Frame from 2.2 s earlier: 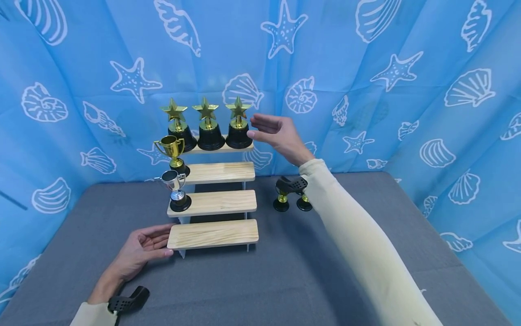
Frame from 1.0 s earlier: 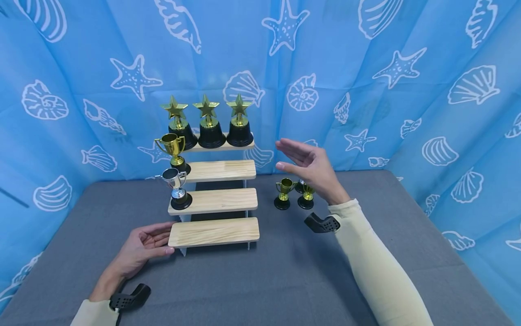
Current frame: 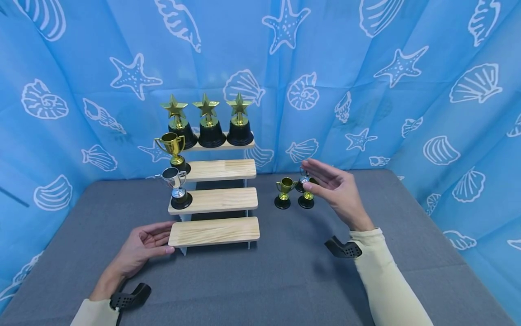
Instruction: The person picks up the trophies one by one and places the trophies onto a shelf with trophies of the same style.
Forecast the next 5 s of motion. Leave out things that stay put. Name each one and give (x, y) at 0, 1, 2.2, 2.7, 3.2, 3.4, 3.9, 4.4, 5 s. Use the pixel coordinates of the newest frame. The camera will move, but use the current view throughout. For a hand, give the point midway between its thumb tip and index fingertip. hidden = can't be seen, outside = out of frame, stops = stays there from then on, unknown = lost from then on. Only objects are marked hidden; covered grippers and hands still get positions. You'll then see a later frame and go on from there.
right hand: (312, 173) (326, 174) (315, 192) (313, 194) stops

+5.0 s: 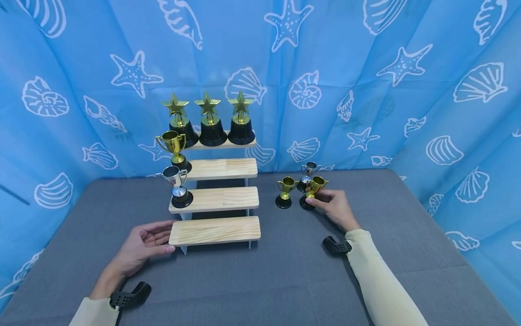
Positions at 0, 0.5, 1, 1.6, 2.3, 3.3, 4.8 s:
gold cup trophy with black base: (312, 191) (316, 187) (317, 181) (315, 177) (312, 176) (285, 165) (223, 150)
right hand: (313, 197) (317, 192) (317, 187) (314, 184) (309, 181) (282, 170) (222, 159)

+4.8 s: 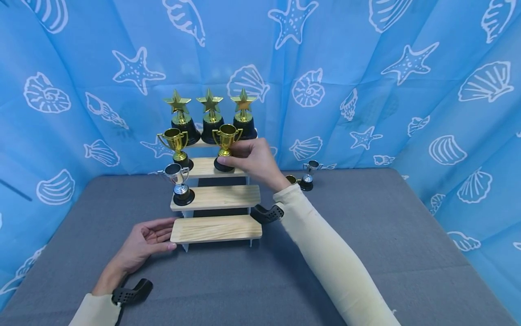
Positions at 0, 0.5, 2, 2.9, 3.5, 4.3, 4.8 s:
gold cup trophy with black base: (225, 148) (219, 149) (213, 150) stops
right hand: (225, 157) (219, 157) (213, 159) (214, 158) (219, 157) (242, 159) (261, 165)

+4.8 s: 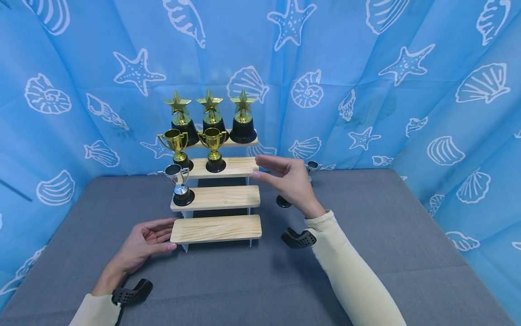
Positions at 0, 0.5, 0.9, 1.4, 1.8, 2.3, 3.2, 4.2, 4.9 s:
right hand: (261, 166) (279, 173) (287, 174) (298, 171) (299, 172) (298, 176) (291, 191) (288, 195) (288, 197)

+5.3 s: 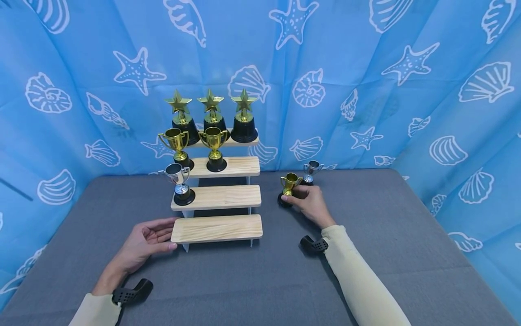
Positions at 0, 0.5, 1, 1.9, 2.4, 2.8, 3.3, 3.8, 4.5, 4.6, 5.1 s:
gold cup trophy with black base: (288, 188) (292, 180) (292, 175) (292, 171) (289, 170) (276, 157) (257, 147) (253, 149) stops
right hand: (290, 195) (292, 187) (291, 181) (290, 177) (285, 175) (273, 164) (256, 154) (252, 156) stops

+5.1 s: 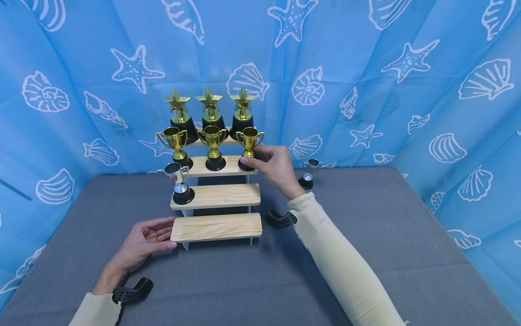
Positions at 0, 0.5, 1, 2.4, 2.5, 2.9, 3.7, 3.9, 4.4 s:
right hand: (248, 156) (248, 155) (247, 155) (247, 154) (247, 154) (256, 152) (280, 163) (288, 165) (297, 166)

